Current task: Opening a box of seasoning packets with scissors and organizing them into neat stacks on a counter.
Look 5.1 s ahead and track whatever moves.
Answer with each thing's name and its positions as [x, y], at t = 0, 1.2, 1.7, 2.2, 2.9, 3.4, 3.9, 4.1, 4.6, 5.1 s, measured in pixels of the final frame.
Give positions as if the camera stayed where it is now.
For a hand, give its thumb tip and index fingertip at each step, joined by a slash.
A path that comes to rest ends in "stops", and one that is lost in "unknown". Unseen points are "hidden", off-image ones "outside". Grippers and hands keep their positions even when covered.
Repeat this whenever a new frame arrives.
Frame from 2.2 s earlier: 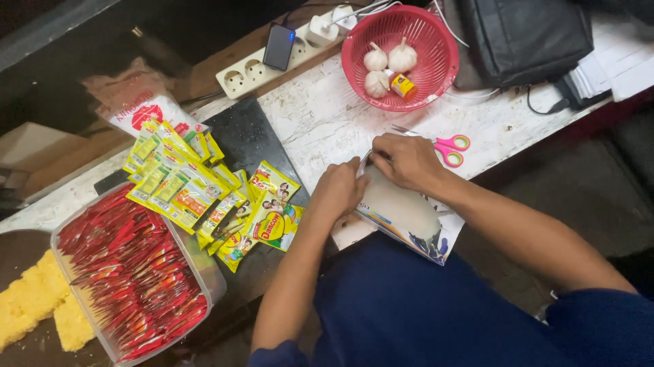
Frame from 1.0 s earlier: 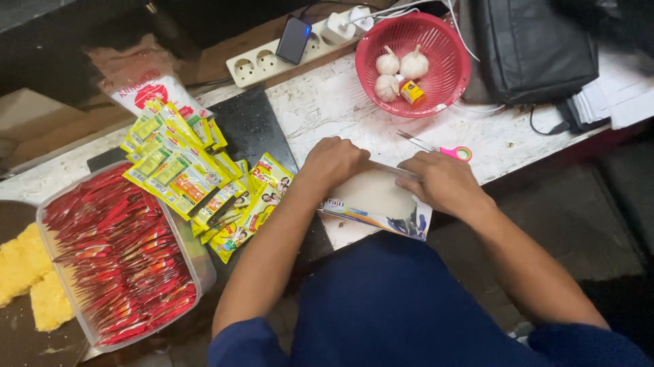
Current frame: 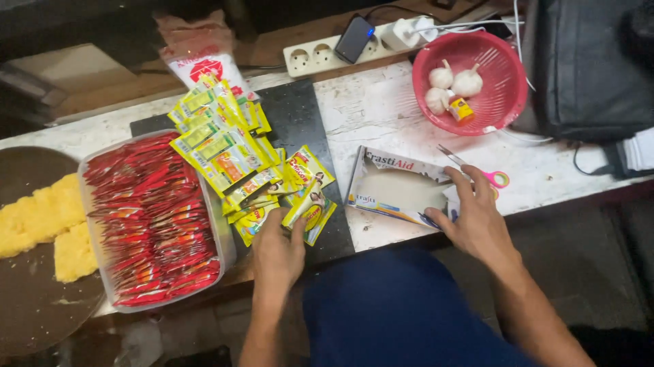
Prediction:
yellow Dancow sachet: [305, 207] [386, 141] [387, 130] stops
yellow Dancow sachet: [309, 169] [309, 169] [310, 180] [395, 155] [394, 147] [386, 146] [380, 147] [380, 147] [380, 147] hidden
yellow Dancow sachet: hidden hidden hidden hidden hidden [237, 166] [237, 166] [248, 159] [407, 167] [389, 161]
left hand: [301, 221]/[291, 212] [361, 149]/[359, 120] [310, 183]/[309, 145] [378, 162]/[376, 154] [379, 145]/[387, 134] [361, 152]/[363, 127] [262, 176]/[233, 138] [266, 176]/[240, 140] [388, 167]/[398, 153] [361, 158]/[362, 146]
right hand: [430, 213]/[447, 169] [405, 172]/[392, 142] [407, 184]/[403, 159] [412, 194]/[427, 177] [403, 191]/[399, 153] [401, 192]/[395, 149] [406, 188]/[407, 142] [415, 188]/[422, 140] [401, 175]/[414, 137] [400, 172]/[416, 123]

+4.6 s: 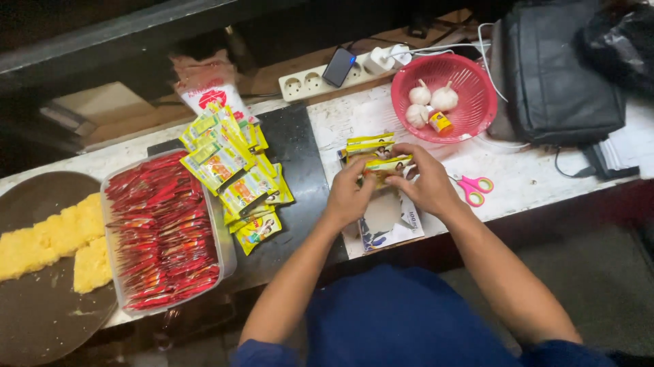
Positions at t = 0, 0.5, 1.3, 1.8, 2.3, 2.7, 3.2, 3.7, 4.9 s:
yellow Dancow sachet: [387, 169] [373, 166] [370, 161] [370, 161] hidden hidden hidden hidden hidden
yellow Dancow sachet: [248, 191] [248, 191] [252, 178] [371, 171] [371, 169] [368, 168] [357, 166] [357, 166] hidden
yellow Dancow sachet: hidden hidden hidden [224, 166] [224, 166] [224, 166] [225, 156] [392, 171] [369, 174]
left hand: [373, 173]/[381, 160] [350, 167]/[350, 156] [266, 204]/[268, 191] [351, 182]/[353, 168] [361, 190]/[346, 142] [358, 180]/[337, 132] [231, 174]/[208, 151] [397, 214]/[383, 200] [306, 175]/[291, 165]
right hand: [387, 181]/[396, 146] [386, 178]/[396, 132] [396, 193]/[410, 144] [392, 190]/[396, 161] [385, 177]/[402, 165] [385, 176]/[406, 162] [394, 182]/[407, 162] [396, 178]/[397, 156] [382, 182]/[404, 146]

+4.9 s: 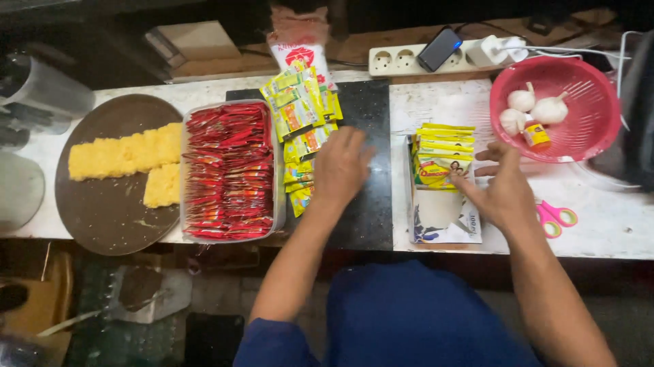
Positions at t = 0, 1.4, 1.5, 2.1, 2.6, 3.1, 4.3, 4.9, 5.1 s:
yellow Dancow sachet: [310, 143] [443, 183] [440, 181] [444, 177] [443, 179] hidden hidden hidden hidden
yellow Dancow sachet: hidden [325, 153] [325, 153] [325, 153] [332, 151] [462, 187] [443, 181] [443, 181] hidden
yellow Dancow sachet: hidden hidden hidden hidden hidden [309, 147] [309, 147] [346, 153] [455, 190]
left hand: [377, 155]/[365, 142] [429, 194]/[426, 159] [430, 194]/[421, 145] [429, 189]/[407, 132] [331, 166]/[331, 165] [433, 199]/[428, 166] [409, 189]/[390, 157] [349, 173]/[342, 182] [444, 219]/[447, 206]
right hand: [455, 184]/[492, 152] [463, 185]/[466, 175] [458, 181]/[460, 174] [453, 193]/[479, 167] [464, 201]/[487, 170] [463, 208]/[468, 188] [448, 200]/[489, 158] [464, 212]/[491, 181] [442, 219]/[454, 184]

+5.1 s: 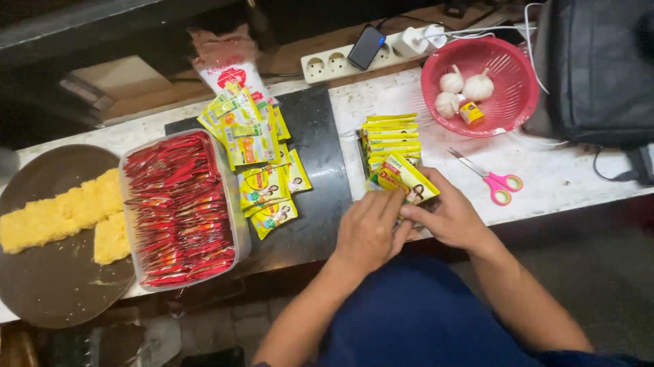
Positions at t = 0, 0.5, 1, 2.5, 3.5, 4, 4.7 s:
yellow Dancow sachet: [250, 145] [250, 145] [250, 145] [399, 188] [395, 184] hidden hidden
yellow Dancow sachet: [264, 186] [264, 186] [264, 186] [264, 186] [262, 186] [405, 178] [399, 189]
left hand: [401, 212]/[400, 198] [386, 191]/[383, 180] [376, 198]/[354, 149] [385, 202]/[376, 177] [265, 201]/[266, 197] [412, 227]/[410, 199] [387, 206]/[364, 165]
right hand: [401, 211]/[405, 174] [412, 195]/[426, 159] [408, 181]/[430, 153] [418, 197]/[420, 176] [429, 198]/[447, 172] [402, 217]/[403, 181] [412, 205]/[426, 164]

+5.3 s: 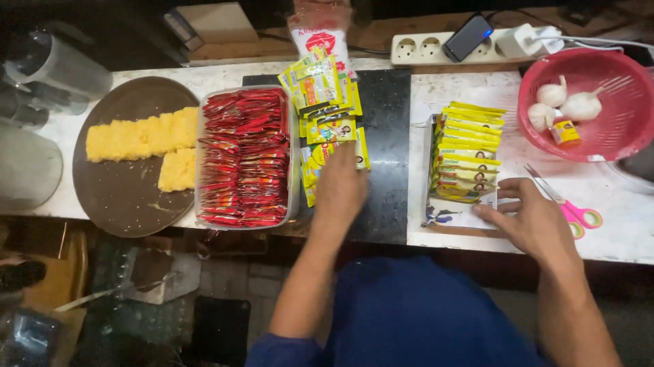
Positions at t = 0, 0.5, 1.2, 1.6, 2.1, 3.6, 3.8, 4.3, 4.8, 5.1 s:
yellow Dancow sachet: [325, 159] [478, 191] [463, 193] [463, 187] [461, 184] hidden hidden hidden hidden hidden
yellow Dancow sachet: [330, 183] [330, 183] [330, 183] [330, 183] [330, 177] [462, 190] [466, 187] [460, 191] [460, 191] hidden
yellow Dancow sachet: hidden [349, 151] [349, 151] [349, 151] [349, 151] [349, 151] [349, 151] [346, 149] [366, 161] [468, 213]
left hand: [371, 175]/[361, 148] [457, 209]/[462, 189] [441, 202]/[438, 184] [442, 200]/[427, 172] [335, 194]/[336, 193] [435, 206]/[425, 160] [428, 198]/[426, 161] [348, 169]/[351, 168] [366, 181]/[368, 178] [448, 228]/[441, 204]
right hand: [474, 210]/[501, 193] [470, 231]/[473, 191] [471, 215]/[505, 179] [470, 201]/[500, 167] [485, 217]/[505, 198] [468, 207]/[495, 170] [468, 200]/[494, 170] [495, 214]/[509, 198] [453, 250]/[452, 224] [462, 226]/[467, 198]

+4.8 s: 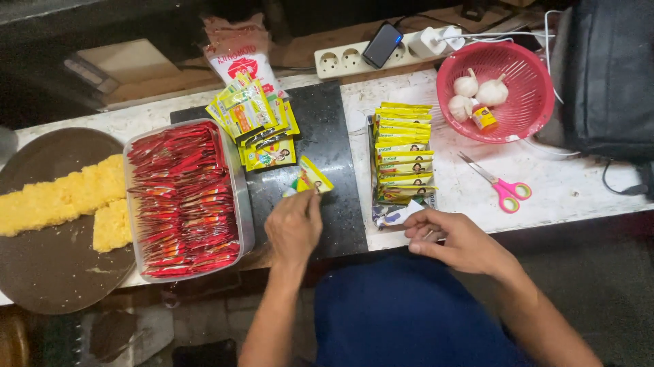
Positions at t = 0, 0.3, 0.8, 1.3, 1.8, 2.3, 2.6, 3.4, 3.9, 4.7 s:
yellow Dancow sachet: [310, 179] [413, 212] [412, 196] [415, 193] [408, 190] [408, 190] hidden hidden hidden hidden
yellow Dancow sachet: hidden hidden [247, 110] [247, 110] [247, 110] [253, 95] [383, 180] [408, 196] stops
left hand: [316, 198]/[317, 195] [399, 231]/[386, 210] [392, 208]/[390, 192] [402, 197]/[397, 183] [341, 165]/[323, 138] [261, 124]/[250, 100] [368, 181]/[370, 165] [400, 214]/[396, 171] [392, 221]/[387, 204] [390, 216]/[388, 214]
right hand: [410, 248]/[404, 222] [413, 223]/[413, 195] [425, 205]/[426, 188] [414, 206]/[433, 169] [417, 208]/[436, 172] [424, 209]/[442, 174] [435, 209]/[445, 195] [419, 209]/[429, 185] [416, 230]/[420, 213] [405, 218]/[403, 210]

